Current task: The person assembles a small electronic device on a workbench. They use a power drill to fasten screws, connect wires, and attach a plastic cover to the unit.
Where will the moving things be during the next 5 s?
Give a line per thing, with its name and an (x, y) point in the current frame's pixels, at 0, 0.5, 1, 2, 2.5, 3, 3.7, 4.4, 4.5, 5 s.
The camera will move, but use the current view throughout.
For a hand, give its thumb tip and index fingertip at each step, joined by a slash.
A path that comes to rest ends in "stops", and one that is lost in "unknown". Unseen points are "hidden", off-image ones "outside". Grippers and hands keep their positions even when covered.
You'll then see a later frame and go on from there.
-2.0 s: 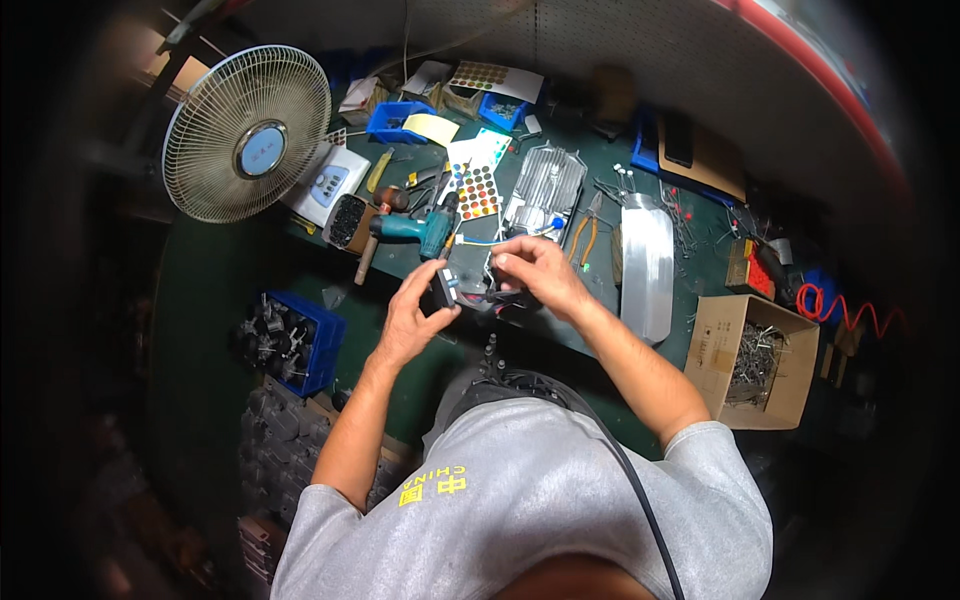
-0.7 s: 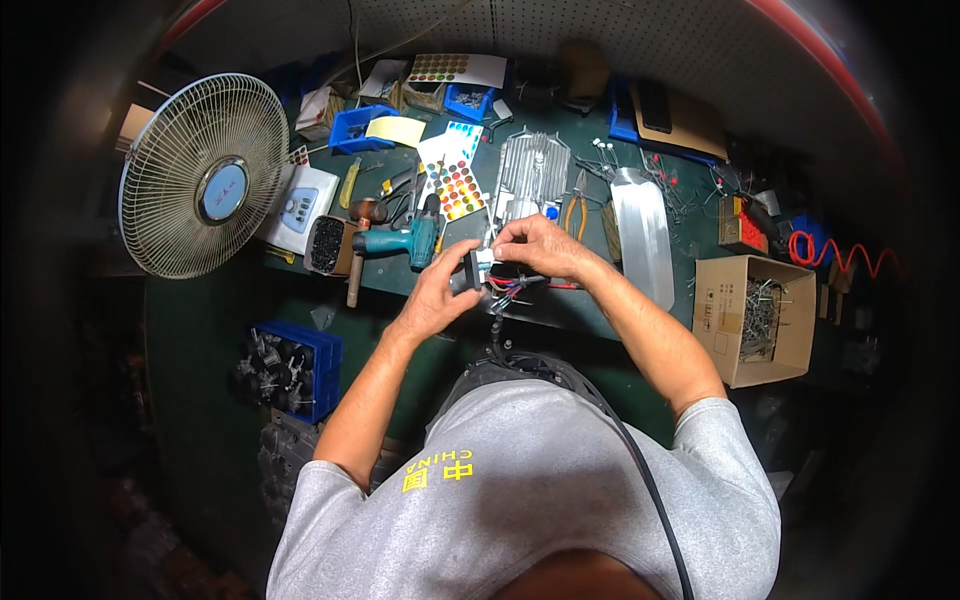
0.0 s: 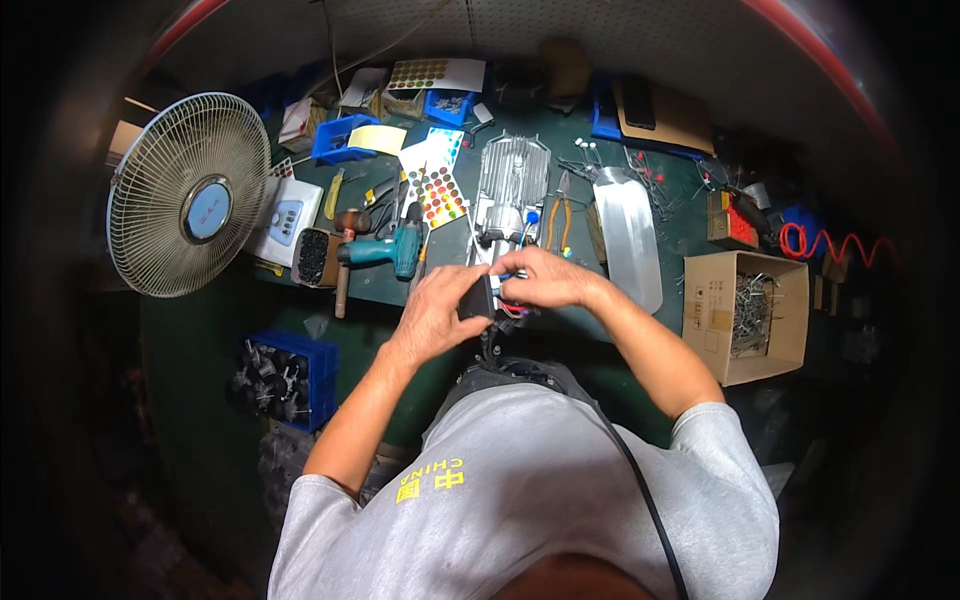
black plastic control module: (477, 297) (505, 311) (497, 316) (595, 250) (593, 249) (558, 270) (577, 249) (563, 257) stops
blue and yellow wire with white connector: hidden hidden hidden hidden hidden hidden (472, 219) (520, 248) (524, 251) (530, 250)
left hand: (481, 321)/(483, 265) (497, 264)/(511, 246) (529, 251)/(529, 249) (571, 229)/(573, 221) (572, 238)/(575, 227) (545, 261)/(544, 257) (472, 209)/(476, 214) (521, 253)/(525, 247) stops
right hand: (502, 290)/(498, 285) (517, 308)/(526, 307) (498, 316)/(506, 312) (605, 226)/(583, 229) (604, 225)/(580, 229) (568, 248)/(571, 263) (584, 225)/(574, 237) (563, 232)/(555, 243) stops

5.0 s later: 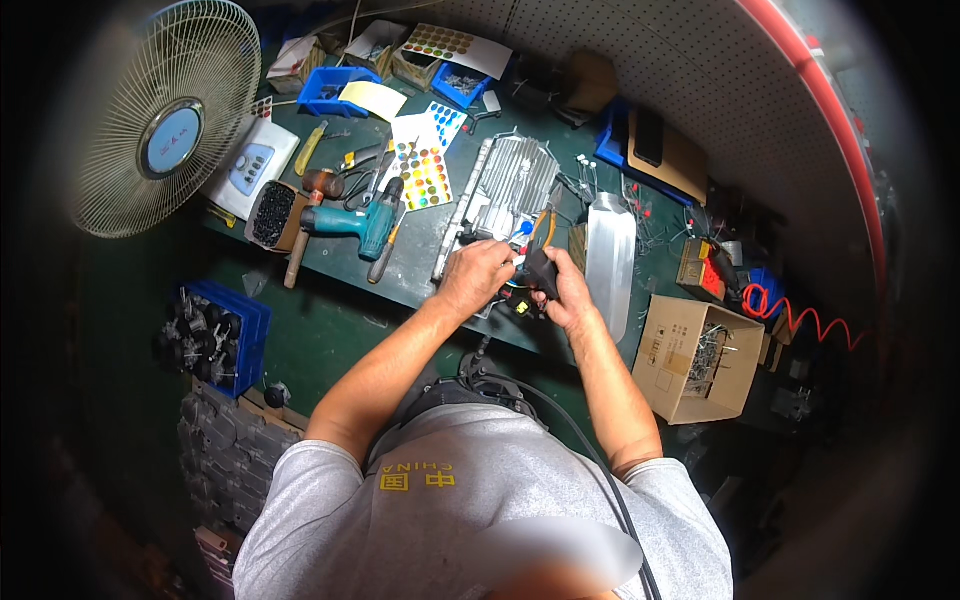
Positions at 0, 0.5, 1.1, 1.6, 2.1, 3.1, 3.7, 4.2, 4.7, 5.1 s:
black plastic control module: (540, 273) (537, 272) (509, 285) (498, 273) (493, 280) (497, 258) stops
blue and yellow wire with white connector: (518, 261) (516, 260) (507, 241) (507, 241) (507, 241) hidden hidden hidden hidden hidden
black cable with red leads: (511, 300) (511, 300) (511, 300) (511, 300) (511, 300) (511, 300) (511, 300) (511, 300) (527, 286) (527, 288)
left hand: (511, 266)/(508, 259) (510, 266)/(507, 259) (494, 289)/(491, 279) (469, 265)/(470, 269) (467, 260)/(461, 272) (475, 248)/(462, 262) (477, 253)/(462, 263) (476, 256)/(458, 262) (486, 255)/(450, 262) (484, 255)/(450, 262)
right hand: (550, 248)/(538, 256) (549, 250)/(535, 257) (519, 265)/(519, 279) (509, 293)/(526, 280) (511, 275)/(491, 246) (509, 266)/(516, 282) (509, 268)/(510, 274) (507, 270)/(509, 268) (522, 298)/(526, 284) (526, 289)/(524, 285)

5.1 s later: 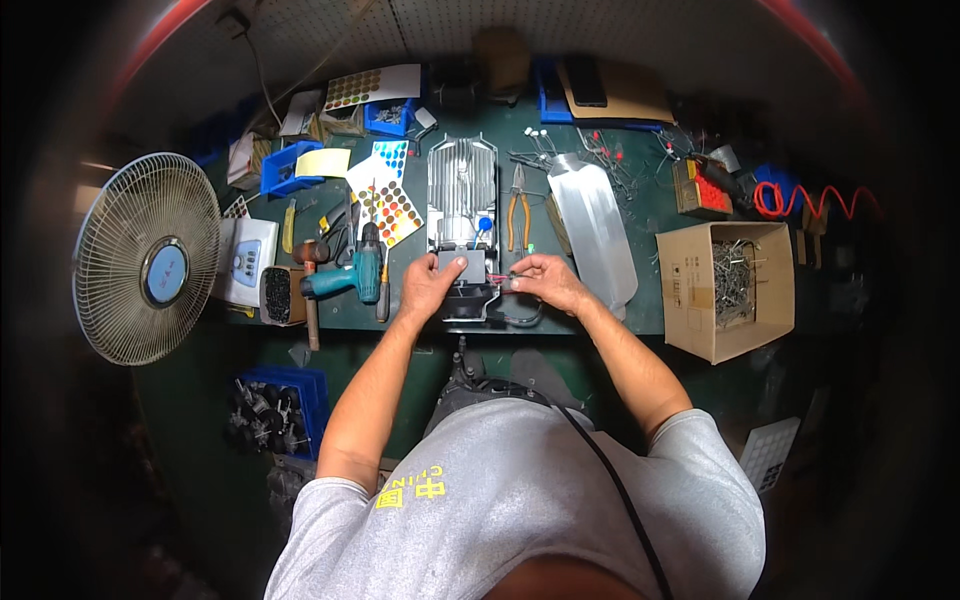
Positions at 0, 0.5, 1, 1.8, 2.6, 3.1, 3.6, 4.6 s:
teal cordless drill: (358, 273) (358, 273) (358, 273) (358, 273) (369, 270) (337, 272) (516, 282) (581, 314)
left hand: (462, 263)/(437, 280) (460, 263)/(436, 281) (458, 266)/(439, 280) (461, 263)/(439, 279) (347, 282)/(353, 250) (336, 285)/(318, 252) (529, 294)/(519, 280) (586, 333)/(578, 303)
right hand: (512, 279)/(512, 275) (495, 264)/(497, 271) (493, 268)/(493, 274) (502, 267)/(502, 273) (579, 383)/(577, 382) (605, 336)/(603, 331) (705, 279)/(701, 272) (706, 260)/(701, 254)

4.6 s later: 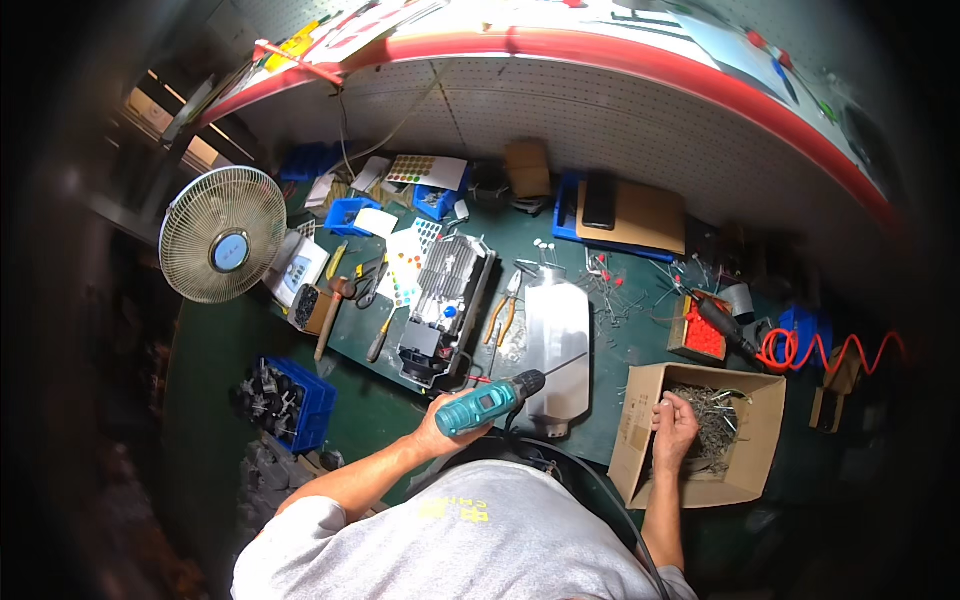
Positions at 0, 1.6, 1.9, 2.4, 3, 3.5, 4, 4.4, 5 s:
teal cordless drill: (483, 405) (328, 372) (280, 351) (278, 346) (280, 345) (282, 344) (269, 349) (270, 345) (288, 338)
left hand: (492, 426)/(494, 398) (345, 385)/(344, 383) (296, 362)/(295, 356) (291, 356)/(290, 358) (292, 354)/(291, 346) (294, 355)/(293, 349) (282, 360)/(281, 353) (283, 360)/(286, 356) (297, 352)/(298, 347)
right hand: (667, 402)/(665, 395) (484, 371)/(485, 368) (440, 368)/(441, 367) (410, 358)/(413, 357) (400, 358)/(403, 357) (403, 359)/(407, 359) (386, 346)/(389, 345) (356, 307)/(367, 291) (401, 327)/(409, 319)

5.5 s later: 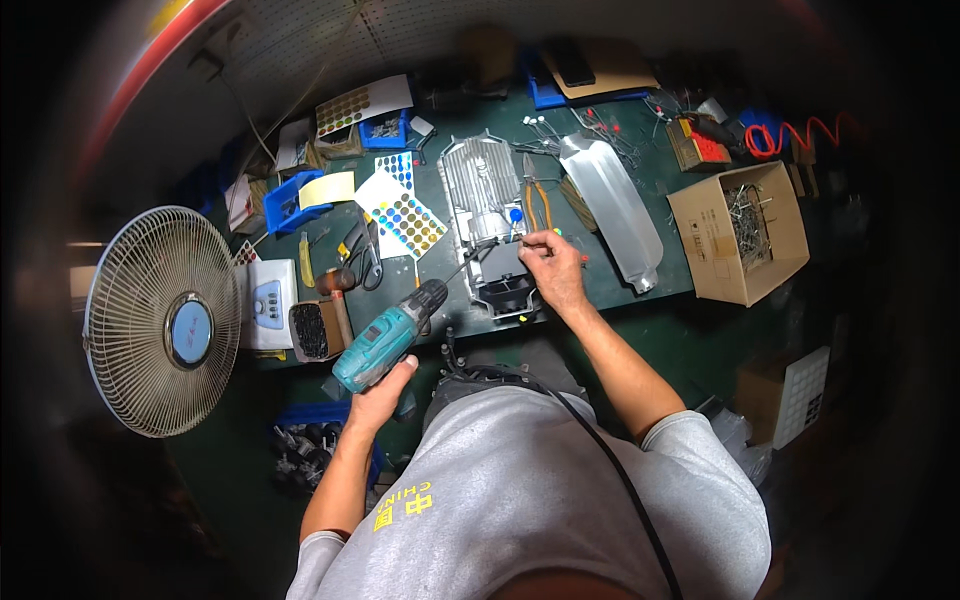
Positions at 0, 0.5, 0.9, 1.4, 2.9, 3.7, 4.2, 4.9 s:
teal cordless drill: (381, 343) (396, 344) (394, 345) (391, 345) (394, 338) (424, 251) (477, 211) (480, 202)
left hand: (412, 362)/(409, 358) (423, 362)/(419, 355) (422, 363)/(419, 357) (419, 363)/(416, 358) (421, 360)/(416, 352) (419, 290)/(414, 266) (448, 248)/(432, 231) (461, 237)/(442, 228)
right hand: (524, 252)/(526, 242) (517, 250)/(521, 242) (506, 250)/(507, 243) (508, 247)/(510, 241) (515, 240)/(514, 231) (502, 249)/(503, 242) stops

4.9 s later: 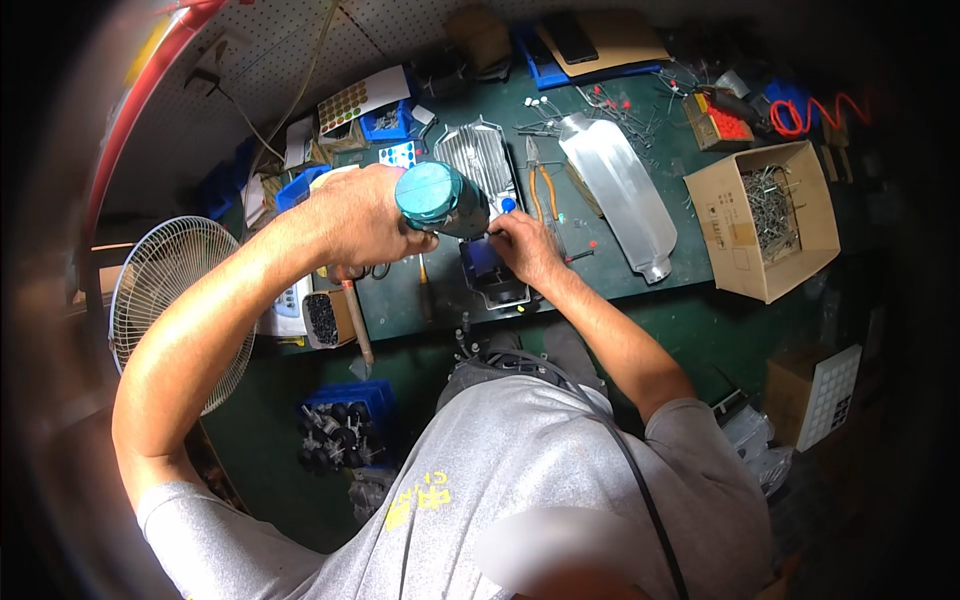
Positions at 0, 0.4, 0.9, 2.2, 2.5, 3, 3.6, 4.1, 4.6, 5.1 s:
teal cordless drill: (439, 201) (446, 205) (431, 217) (399, 276) (410, 274) (406, 281) stops
left hand: (424, 237)/(408, 228) (427, 247)/(410, 231) (414, 255)/(405, 235) (403, 297)/(384, 268) (403, 297)/(387, 269) (408, 326)/(397, 314) (448, 349)/(439, 342) (406, 237)/(392, 230) (558, 210)/(558, 199) (486, 245)/(480, 236)
right hand: (496, 243)/(497, 231) (499, 243)/(499, 229) (498, 241)/(499, 227) (597, 242)/(600, 231) (704, 208)/(706, 200) (735, 133)/(729, 128) (705, 124)/(701, 123) (682, 95)/(684, 91) (560, 188)/(558, 182) (488, 236)/(488, 240)

